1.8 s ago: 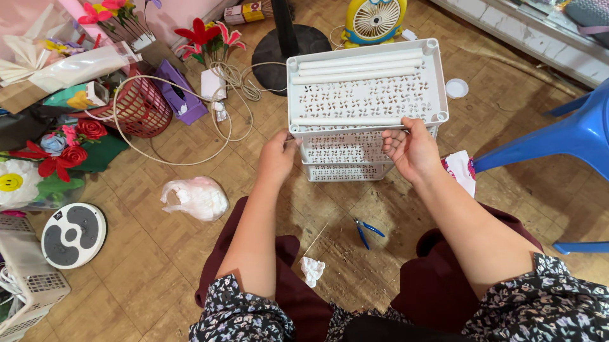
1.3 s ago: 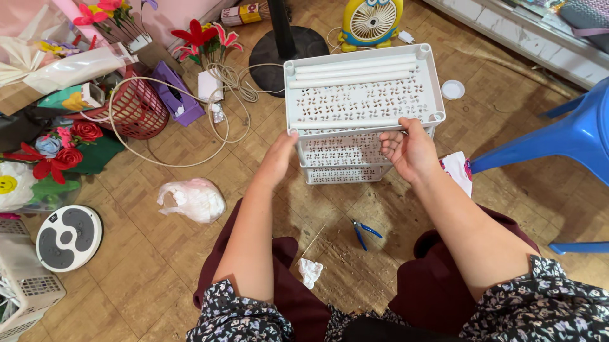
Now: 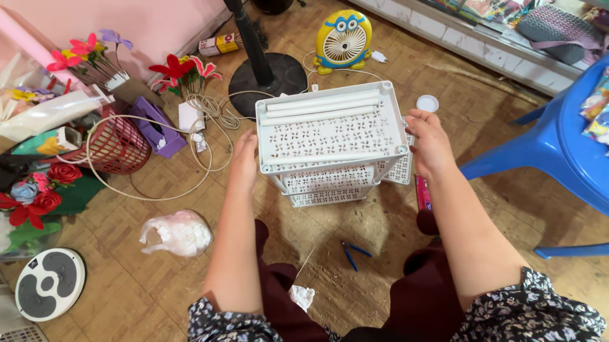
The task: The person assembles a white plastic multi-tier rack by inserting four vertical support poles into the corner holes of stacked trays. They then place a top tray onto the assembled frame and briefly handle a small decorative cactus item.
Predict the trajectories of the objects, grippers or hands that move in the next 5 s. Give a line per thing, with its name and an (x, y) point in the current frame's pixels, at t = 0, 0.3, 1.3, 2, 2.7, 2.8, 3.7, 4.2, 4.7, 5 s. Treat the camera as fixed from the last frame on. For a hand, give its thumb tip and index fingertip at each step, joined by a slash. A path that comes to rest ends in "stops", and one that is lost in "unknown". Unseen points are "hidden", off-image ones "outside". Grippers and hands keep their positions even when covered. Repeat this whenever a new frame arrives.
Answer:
white perforated plastic tray: (331, 132) (333, 124) (336, 133) (329, 121) (332, 122) (332, 121) (334, 124) (334, 121) stops
white tiered rack frame: (329, 187) (327, 176) (332, 176) (327, 166) (331, 174) (331, 174) stops
white plastic pole: (329, 158) (329, 158) (329, 158) (329, 158) (329, 158) (329, 158) (400, 55) (461, 68) (446, 88) (444, 83)
left hand: (253, 136)/(254, 128) (258, 108)/(263, 98) (264, 100)/(272, 104) (291, 101)/(263, 78) (302, 134)/(267, 107) (299, 135)/(268, 107) (280, 153)/(264, 125) (282, 150)/(267, 124) stops
right hand: (410, 118)/(410, 111) (410, 101)/(405, 94) (389, 85)/(389, 60) (373, 95)/(396, 68) (369, 124)/(386, 100) (367, 137)/(367, 120) (407, 112)/(415, 100) (412, 120)/(423, 105) (406, 126)/(417, 124) (407, 123)/(419, 122)

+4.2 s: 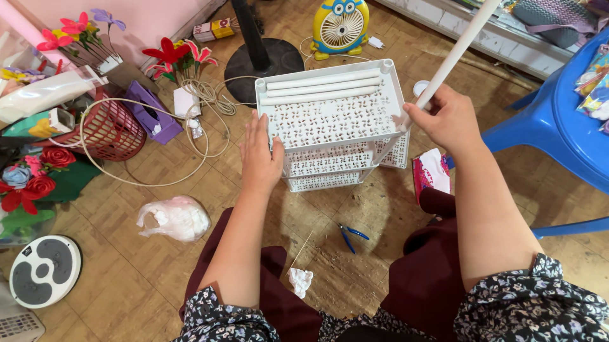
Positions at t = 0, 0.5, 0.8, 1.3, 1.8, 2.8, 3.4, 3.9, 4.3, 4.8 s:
white plastic pole: (456, 55) (441, 76) (439, 71) (442, 76) (442, 71) (435, 90) (439, 79) stops
white plastic pole: (320, 97) (320, 97) (320, 97) (320, 97) (320, 97) (320, 97) (319, 97) (313, 110) (313, 89) (231, 126)
left hand: (278, 140)/(263, 114) (277, 139)/(264, 114) (277, 138)/(264, 115) (276, 137)/(263, 114) (277, 136)/(265, 116) (264, 131)/(265, 116) (267, 109)/(269, 100) (265, 117)/(270, 107) (276, 123)/(272, 108) (264, 131)/(266, 118)
right hand: (408, 108)/(418, 93) (402, 114)/(413, 112) (402, 112)/(415, 111) (400, 115)/(411, 106) (404, 113)/(417, 100) (383, 148)/(384, 142) (346, 121)/(350, 97) (347, 127)/(353, 103) (358, 114)/(359, 101) (334, 164)/(331, 147)

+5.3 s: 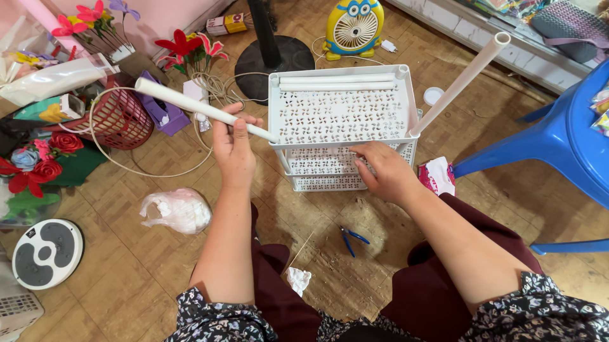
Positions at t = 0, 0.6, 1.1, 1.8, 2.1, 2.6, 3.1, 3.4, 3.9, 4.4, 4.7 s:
white plastic pole: (207, 110) (254, 100) (240, 115) (234, 96) (224, 73) (219, 99) (248, 95) (251, 94) (227, 90) (222, 59) (234, 47)
left hand: (240, 120)/(240, 107) (270, 119)/(270, 115) (255, 114)/(251, 101) (243, 86)/(236, 72) (230, 93)/(235, 83) (215, 104)/(229, 98) (252, 108)/(266, 111) (262, 112)/(271, 117) (249, 82)/(242, 71) (246, 65)/(248, 61) (256, 59)/(257, 58)
right hand: (358, 163)/(354, 150) (355, 168)/(351, 159) (348, 166)/(345, 161) (333, 182)/(330, 177) (331, 183)/(327, 178) (331, 189)/(330, 185) (332, 190)/(331, 186) (332, 189)/(331, 185) (333, 187)/(331, 182) (337, 180)/(336, 174) (341, 173)/(338, 167)

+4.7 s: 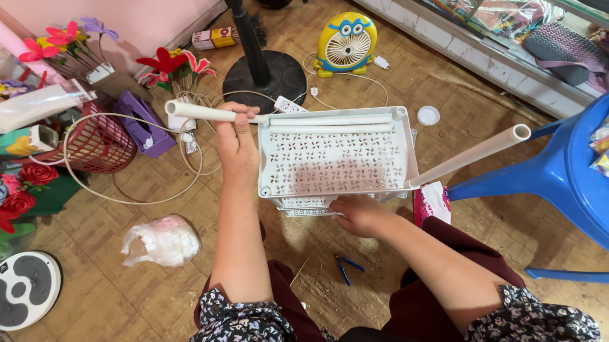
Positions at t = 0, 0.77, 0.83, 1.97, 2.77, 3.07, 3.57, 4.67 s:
white tiered rack frame: (319, 204) (308, 204) (306, 206) (311, 201) (325, 213) (333, 217) (332, 215) (325, 210)
white plastic pole: (215, 114) (243, 54) (243, 54) (246, 61) (230, 98) stops
white plastic pole: (330, 129) (330, 129) (330, 129) (330, 129) (326, 133) (321, 158) (246, 155) (186, 197)
left hand: (242, 113)/(244, 110) (260, 78)/(263, 84) (261, 78)/(265, 83) (272, 117)/(272, 112) (302, 165)/(289, 134) (292, 169)/(285, 158) (207, 198)/(195, 192) (117, 221)/(137, 188)
right hand: (335, 219)/(333, 211) (327, 210)/(321, 200) (326, 208)/(321, 198) (339, 214)/(336, 208) (340, 237)/(335, 227) (350, 249)/(344, 239) (360, 252)/(354, 241) (329, 246)/(326, 237)

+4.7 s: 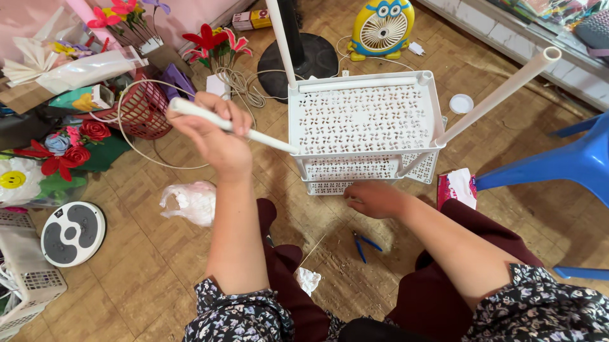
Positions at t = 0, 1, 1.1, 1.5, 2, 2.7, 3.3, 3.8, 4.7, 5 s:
white tiered rack frame: (348, 172) (338, 177) (339, 176) (335, 175) (335, 175) (336, 175) (336, 177) (335, 176) (336, 176) (312, 170)
white plastic pole: (233, 126) (269, 116) (269, 114) (282, 107) (246, 97) (334, 127) (239, 83) (264, 105) (281, 85) (376, 144)
left hand: (185, 124)/(198, 106) (249, 111)/(272, 106) (248, 110)/(273, 106) (278, 106)/(291, 109) (235, 87)/(254, 87) (309, 126)/(301, 115) (266, 97)/(275, 105) (284, 113)/(289, 129) (298, 107)/(306, 113) (380, 156)/(385, 164)
right hand: (350, 205)/(347, 198) (357, 164)/(353, 154) (357, 163)/(354, 154) (357, 161)/(352, 152) (358, 161)/(353, 152) (358, 164)/(352, 153) (358, 164)/(352, 152) (357, 164)/(351, 152) (360, 164)/(354, 146) (369, 161)/(371, 130)

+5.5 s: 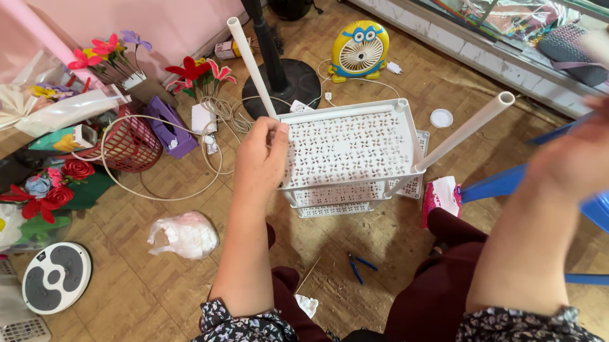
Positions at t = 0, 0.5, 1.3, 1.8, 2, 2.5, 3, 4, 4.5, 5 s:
white plastic pole: (598, 48) (483, 71) (435, 55) (431, 53) (421, 56) stops
white plastic pole: (337, 114) (337, 114) (337, 114) (340, 110) (341, 112) (342, 113) (231, 122) (255, 141) (298, 105) (257, 156)
left hand: (284, 130)/(281, 134) (285, 127)/(263, 120) (292, 130)/(272, 124) (309, 131)/(300, 109) (308, 135)/(301, 109) (301, 140)/(297, 131) (283, 165)/(274, 156) (285, 177)/(272, 170) (283, 171)/(270, 147) (231, 162)/(218, 159)
right hand: outside (433, 81)/(434, 82) (410, 86)/(414, 83) (399, 104)/(410, 84) (410, 106)/(420, 86) (433, 116)/(442, 101) (442, 138)/(445, 128) (446, 153)/(447, 147) (482, 140)/(509, 125) (456, 135)/(460, 131)

